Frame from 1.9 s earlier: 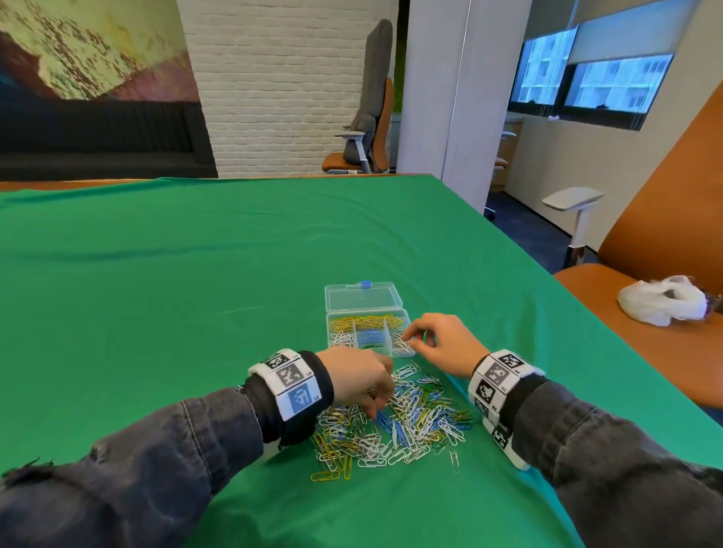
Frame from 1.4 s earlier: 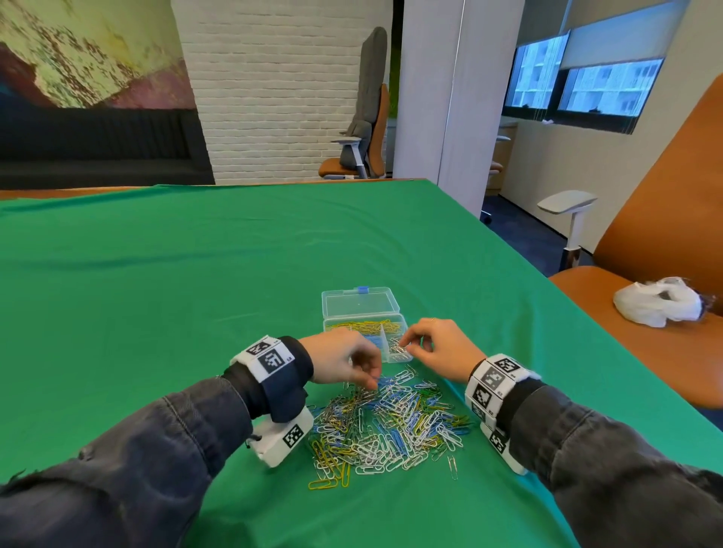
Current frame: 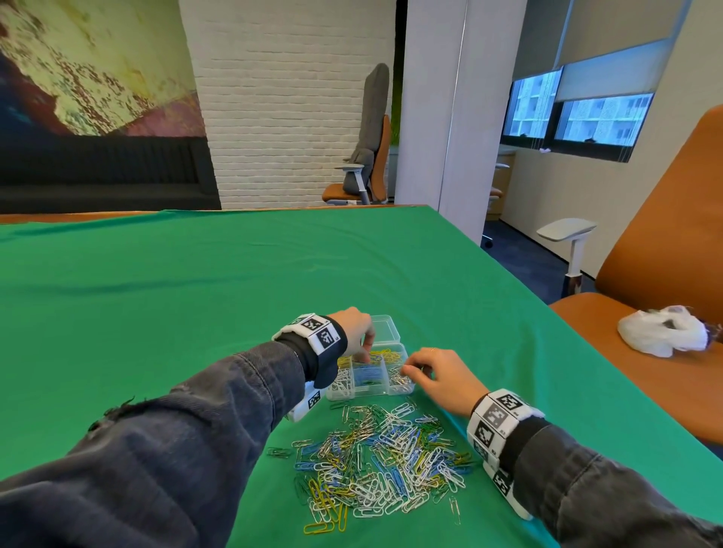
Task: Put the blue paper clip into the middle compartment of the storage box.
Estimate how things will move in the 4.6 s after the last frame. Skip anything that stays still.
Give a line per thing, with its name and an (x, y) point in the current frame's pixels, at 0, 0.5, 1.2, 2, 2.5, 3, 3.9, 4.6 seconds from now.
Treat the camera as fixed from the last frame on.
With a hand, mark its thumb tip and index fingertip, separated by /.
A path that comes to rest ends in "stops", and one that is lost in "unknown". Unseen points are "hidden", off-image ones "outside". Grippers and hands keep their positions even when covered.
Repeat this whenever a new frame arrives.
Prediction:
left hand: (370, 360)/(362, 352) (363, 381)/(365, 377) (378, 345)/(371, 345) (365, 365)/(363, 361) (357, 344)/(352, 343) (360, 389)/(349, 386) (391, 421)/(386, 409) (337, 358)/(331, 358)
right hand: (402, 366)/(401, 373) (400, 369)/(402, 376) (401, 369)/(400, 376) (400, 369)/(399, 375) (402, 370)/(400, 378) (402, 385)/(397, 387) (402, 414)/(412, 414) (343, 365)/(351, 367)

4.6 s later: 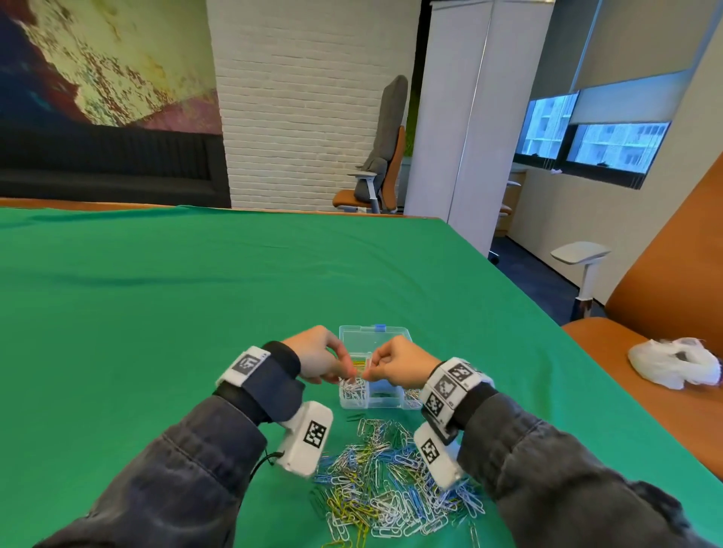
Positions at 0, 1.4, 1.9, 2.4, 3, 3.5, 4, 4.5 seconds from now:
white paper clip: hidden hidden hidden hidden hidden (408, 437) (398, 414) (356, 379)
silver paper clip: hidden hidden hidden hidden hidden (430, 423) (419, 415) (401, 376)
left hand: (359, 370)/(353, 370) (354, 364)/(348, 357) (351, 369)/(350, 366) (362, 397)/(358, 390) (412, 468)/(407, 448) (408, 438)/(402, 428) (398, 422)/(396, 411) (351, 383)/(351, 379)
right hand: (362, 376)/(370, 380) (360, 368)/(370, 367) (425, 374)/(427, 382) (440, 435)/(443, 428) (428, 471)/(428, 458) (428, 447)/(433, 443) (423, 417)/(419, 414) (404, 376)/(405, 378)

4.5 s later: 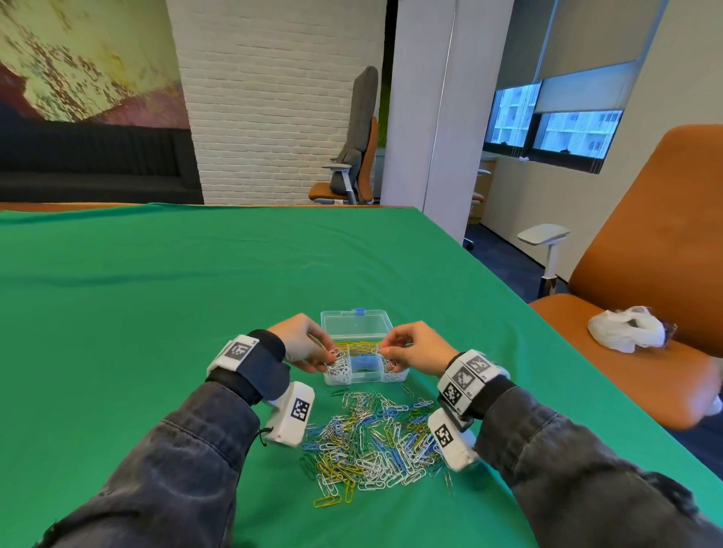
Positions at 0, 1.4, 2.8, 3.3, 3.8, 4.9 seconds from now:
silver paper clip: (380, 351) (339, 348) (380, 350) hidden hidden hidden
left hand: (333, 360)/(334, 356) (333, 343)/(331, 346) (340, 356)/(336, 352) (355, 370)/(353, 367) (358, 410)/(350, 393) (437, 454)/(420, 424)
right hand: (382, 351)/(383, 353) (334, 348)/(341, 348) (380, 343)/(382, 346) (411, 360)/(412, 366) (397, 379)/(400, 385) (420, 376)/(425, 382)

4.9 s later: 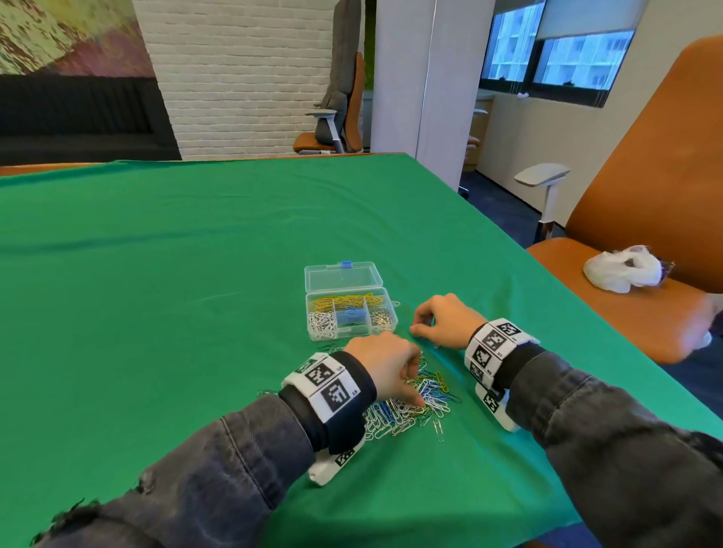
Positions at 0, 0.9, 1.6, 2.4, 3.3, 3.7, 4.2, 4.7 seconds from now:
white paper clip: hidden (378, 345) (381, 340) (370, 340) (361, 322) (322, 311) stops
left hand: (427, 403)/(410, 375) (381, 346)/(372, 345) (393, 343)/(379, 342) (367, 336)/(368, 328) (354, 317)/(359, 314) (325, 307)/(324, 298) (323, 304)/(320, 299) (327, 305)/(318, 301)
right hand: (410, 327)/(415, 333) (400, 326)/(407, 334) (381, 331)/(385, 335) (390, 316)/(397, 326) stops

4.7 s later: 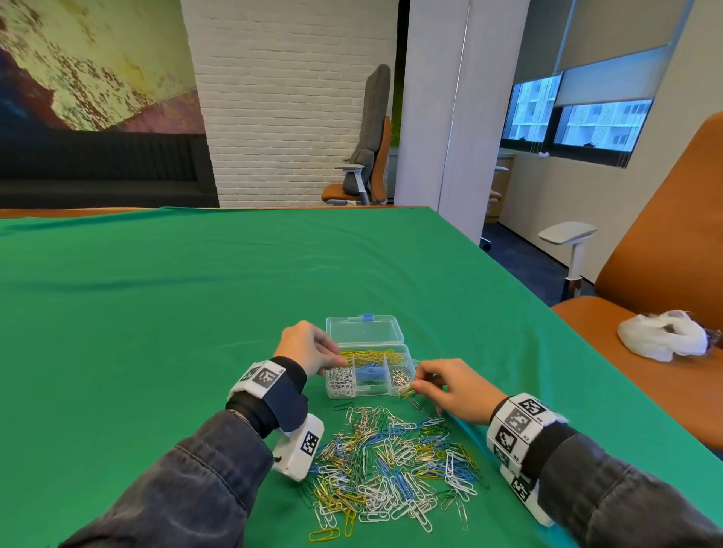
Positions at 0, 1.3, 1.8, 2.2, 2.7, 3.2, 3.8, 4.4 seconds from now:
yellow paper clip: (408, 392) (407, 395) (408, 380) (409, 378) (410, 380) (413, 376) (358, 349) hidden
left hand: (346, 361)/(338, 356) (354, 349)/(350, 343) (405, 370)/(394, 380) (399, 364)/(393, 373) (348, 373)/(335, 365) (416, 387)/(405, 377) (363, 338)/(361, 341) (402, 369)/(396, 368)
right hand: (410, 383)/(419, 393) (410, 383)/(418, 393) (412, 369)/(418, 381) (414, 369)/(419, 378) (414, 371)/(419, 379) (415, 365)/(419, 377) (415, 364)/(423, 378) (419, 360)/(423, 373)

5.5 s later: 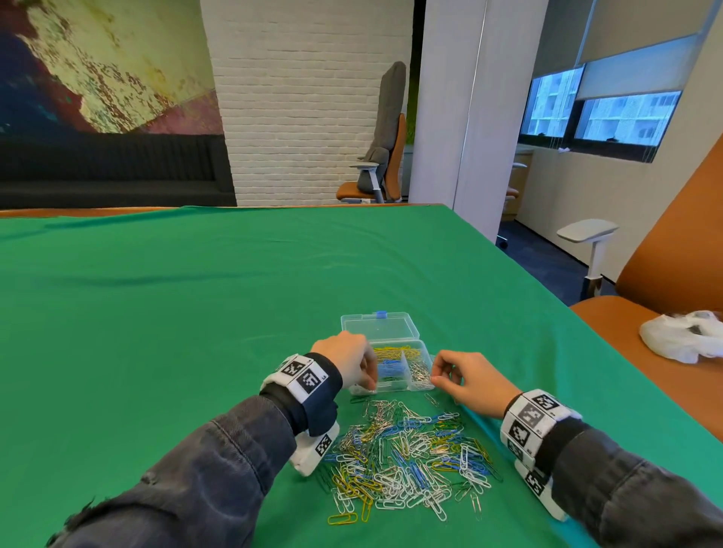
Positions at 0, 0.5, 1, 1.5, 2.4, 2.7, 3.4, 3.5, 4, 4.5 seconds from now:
white paper clip: hidden hidden hidden hidden (418, 405) (419, 402) (401, 360) (397, 358) (377, 353) (361, 357)
left hand: (376, 384)/(374, 380) (364, 384)/(361, 378) (380, 394)/(376, 386) (409, 432)/(405, 409) (385, 373)/(383, 373) (368, 360)/(360, 360) (358, 362)/(355, 361) (358, 364)/(354, 364) (351, 361)/(337, 358) (359, 349)/(352, 352)
right hand: (431, 379)/(434, 382) (431, 379)/(433, 384) (422, 407)/(429, 402) (421, 423)/(426, 415) (424, 402)/(430, 404) (425, 399)/(432, 402) (401, 364)/(407, 368) (397, 360)/(404, 365) (378, 352)/(383, 356) (363, 358)/(370, 360)

